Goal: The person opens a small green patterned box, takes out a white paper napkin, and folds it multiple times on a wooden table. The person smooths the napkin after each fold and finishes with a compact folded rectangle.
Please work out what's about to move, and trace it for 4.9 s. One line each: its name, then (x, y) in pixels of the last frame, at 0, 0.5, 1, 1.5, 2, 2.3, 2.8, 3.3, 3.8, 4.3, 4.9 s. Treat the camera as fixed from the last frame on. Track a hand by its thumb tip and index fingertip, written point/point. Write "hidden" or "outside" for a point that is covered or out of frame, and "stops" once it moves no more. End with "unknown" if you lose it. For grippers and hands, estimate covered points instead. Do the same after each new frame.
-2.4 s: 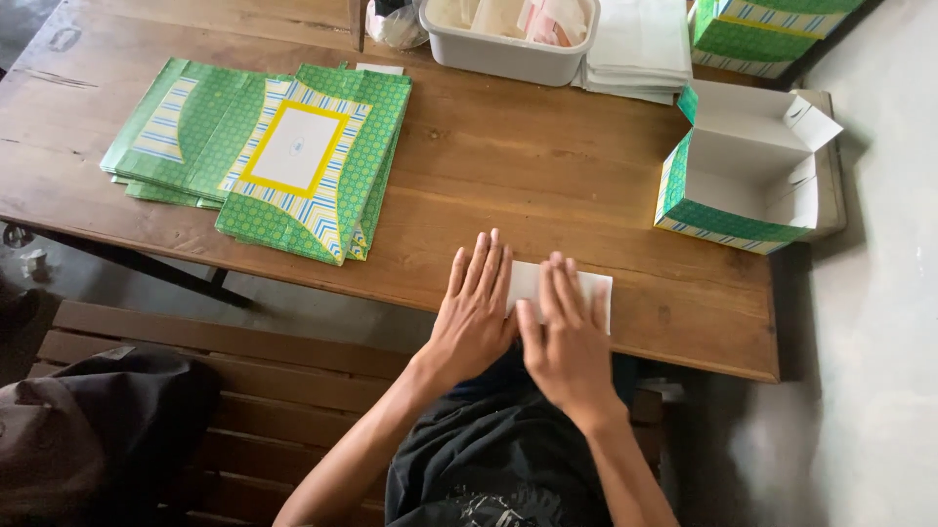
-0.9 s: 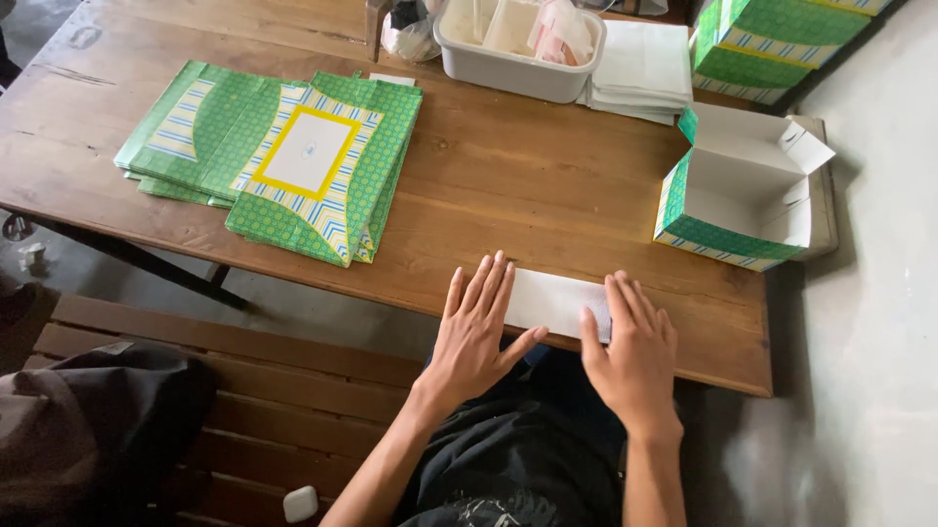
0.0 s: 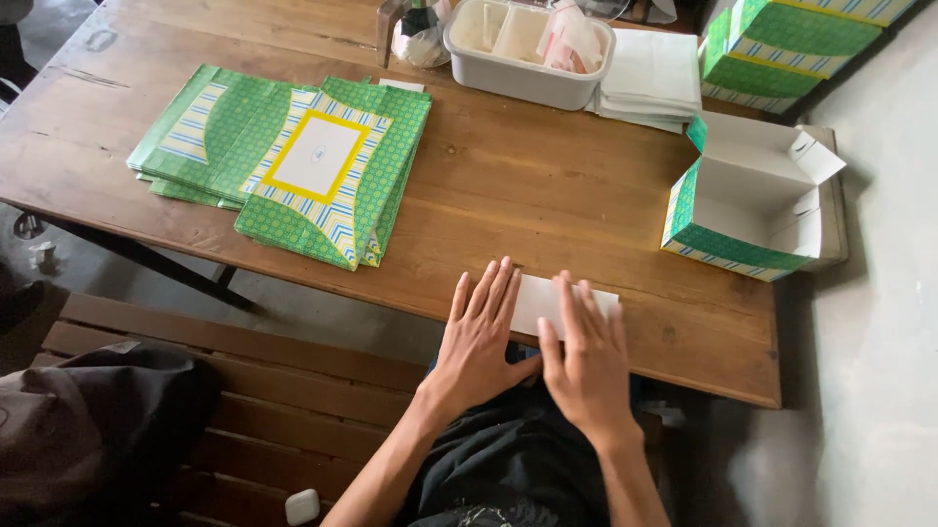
white paper napkin: (551, 309) (551, 309) (545, 312) (533, 304) (542, 285) (539, 291) (537, 288) (532, 298) (529, 297) (536, 297) (539, 301)
left hand: (543, 354)/(518, 272) (537, 354)/(508, 275) (538, 359)/(494, 282) (529, 353)/(481, 286) (540, 334)/(520, 283) (534, 327)/(527, 279) (506, 282)/(498, 250) (494, 289)/(485, 269) (500, 276)/(499, 264) (499, 275)/(503, 262) (531, 317)/(540, 284)
right hand: (543, 324)/(559, 277) (555, 346)/(564, 306) (538, 335)/(546, 324) (528, 312)/(525, 310) (578, 256)/(581, 258) (591, 279)/(595, 280) (585, 265)/(600, 245) (591, 275)/(595, 272) (589, 284)/(587, 268) (607, 292)/(598, 281) (608, 297)/(603, 296)

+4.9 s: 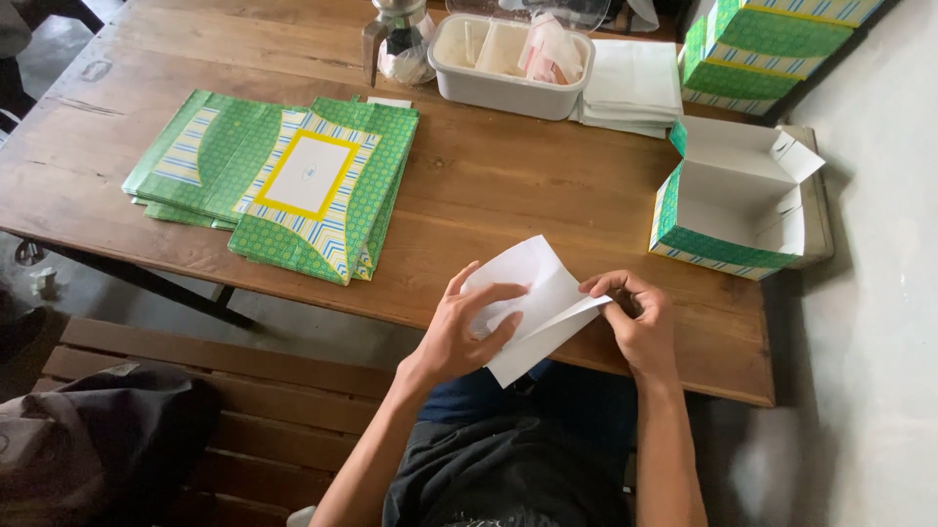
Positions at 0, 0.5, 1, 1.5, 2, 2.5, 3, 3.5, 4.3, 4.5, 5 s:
white paper napkin: (528, 309) (528, 318) (532, 324) (534, 322) (542, 326) (537, 303) (537, 302) (540, 307) (543, 312) (551, 313) (559, 314)
left hand: (520, 325)/(528, 293) (529, 357)/(555, 334) (538, 340)/(560, 326) (540, 316)/(557, 318) (544, 327)/(550, 310) (539, 304)/(552, 291) (545, 310)/(545, 277) (537, 309)/(538, 275) (541, 333)/(552, 301) (542, 356)/(554, 318) (518, 266)/(521, 236)
right hand: (596, 303)/(591, 301) (597, 302)/(594, 296) (567, 315)/(577, 305) (559, 306)/(568, 305) (576, 298)/(589, 300) (577, 277)/(605, 250) (575, 273)/(591, 281) (586, 290)/(594, 289) (588, 280)/(594, 279) (594, 280)/(607, 275) (598, 275)/(615, 245)

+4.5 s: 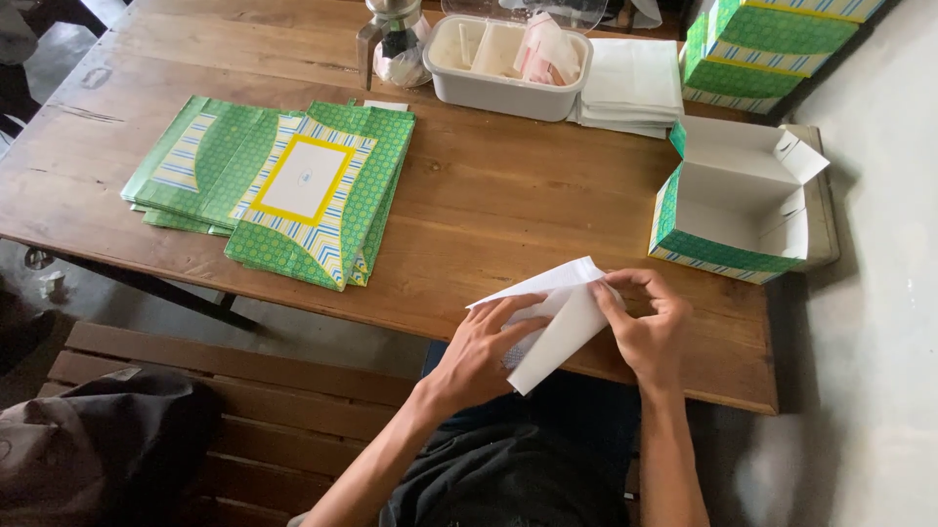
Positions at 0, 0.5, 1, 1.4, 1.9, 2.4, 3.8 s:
white paper napkin: (545, 319) (554, 320) (555, 311) (550, 315) (555, 316) (560, 302) (574, 304)
left hand: (536, 363)/(547, 325) (508, 273)/(512, 242) (564, 285)/(571, 280) (566, 300)/(565, 283) (562, 307)/(567, 279) (561, 315)/(567, 283) (558, 327)/(568, 279)
right hand: (590, 285)/(603, 279) (593, 279)/(610, 249) (576, 262)/(584, 237) (572, 280)/(570, 266) (568, 286)/(569, 280) (577, 280)/(582, 274) (576, 304)/(579, 281)

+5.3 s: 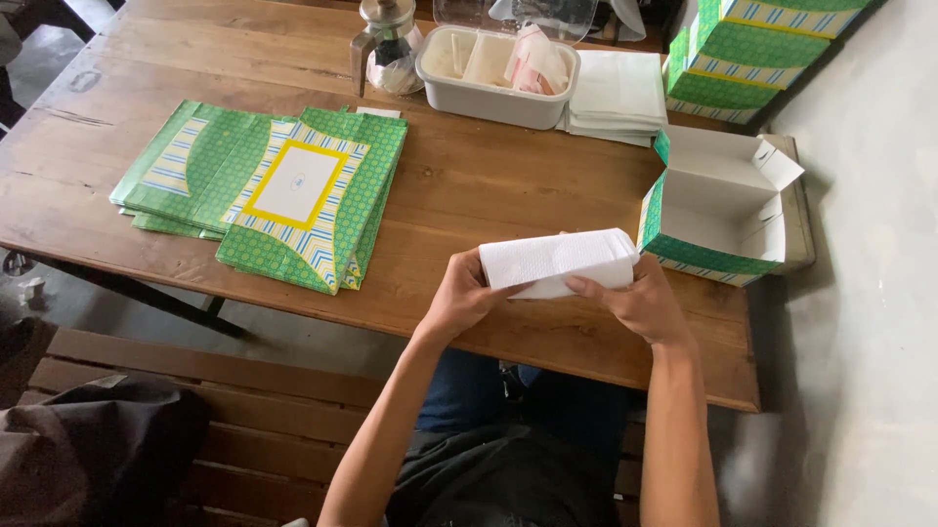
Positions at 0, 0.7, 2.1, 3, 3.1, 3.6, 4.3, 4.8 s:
white paper napkin: (558, 263) (550, 249) (546, 237) (544, 311) (542, 310) (554, 321) stops
left hand: (535, 282)/(529, 254) (523, 268)/(519, 262) (505, 252)/(511, 239) (531, 259)/(533, 265) (528, 257)/(527, 268) (535, 269)/(527, 248) (542, 279)/(540, 278) (546, 295)/(545, 291)
right hand: (566, 279)/(569, 274) (605, 246)/(594, 251) (608, 248)/(613, 234) (534, 272)/(550, 296) (538, 258)/(546, 290) (555, 257)/(562, 293) (550, 252)/(566, 300) (562, 252)/(545, 282)

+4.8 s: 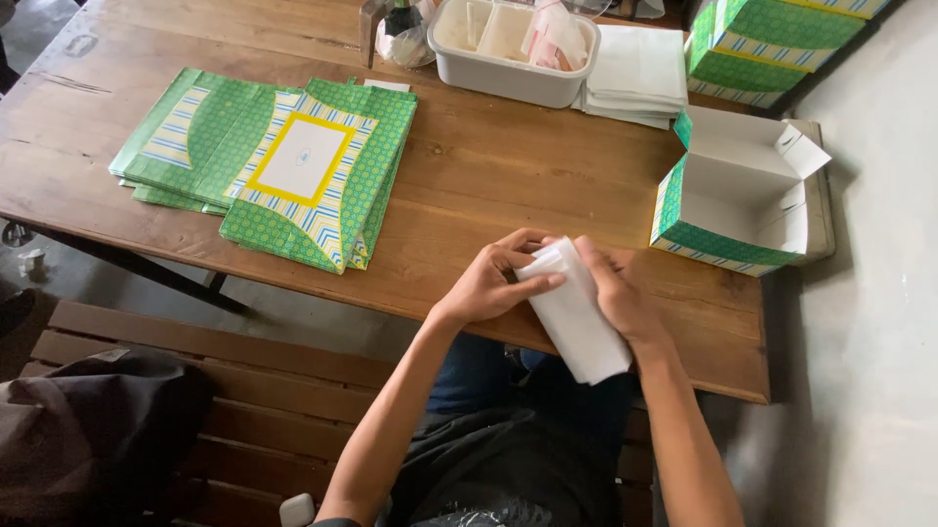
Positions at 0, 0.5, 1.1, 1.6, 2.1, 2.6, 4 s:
white paper napkin: (573, 310) (541, 220) (554, 231) (567, 242) (570, 257) (584, 240) (567, 240)
left hand: (558, 282)/(557, 277) (500, 213)/(507, 215) (516, 220)/(521, 222) (543, 256)/(536, 263) (553, 271)/(555, 264) (533, 248)/(534, 258) (514, 234)/(526, 232)
right hand: (577, 238)/(557, 269) (634, 229)/(611, 222) (589, 245)/(595, 231) (588, 251)/(603, 235) (578, 267)/(590, 251) (606, 250)/(618, 230) (623, 237)/(631, 271)

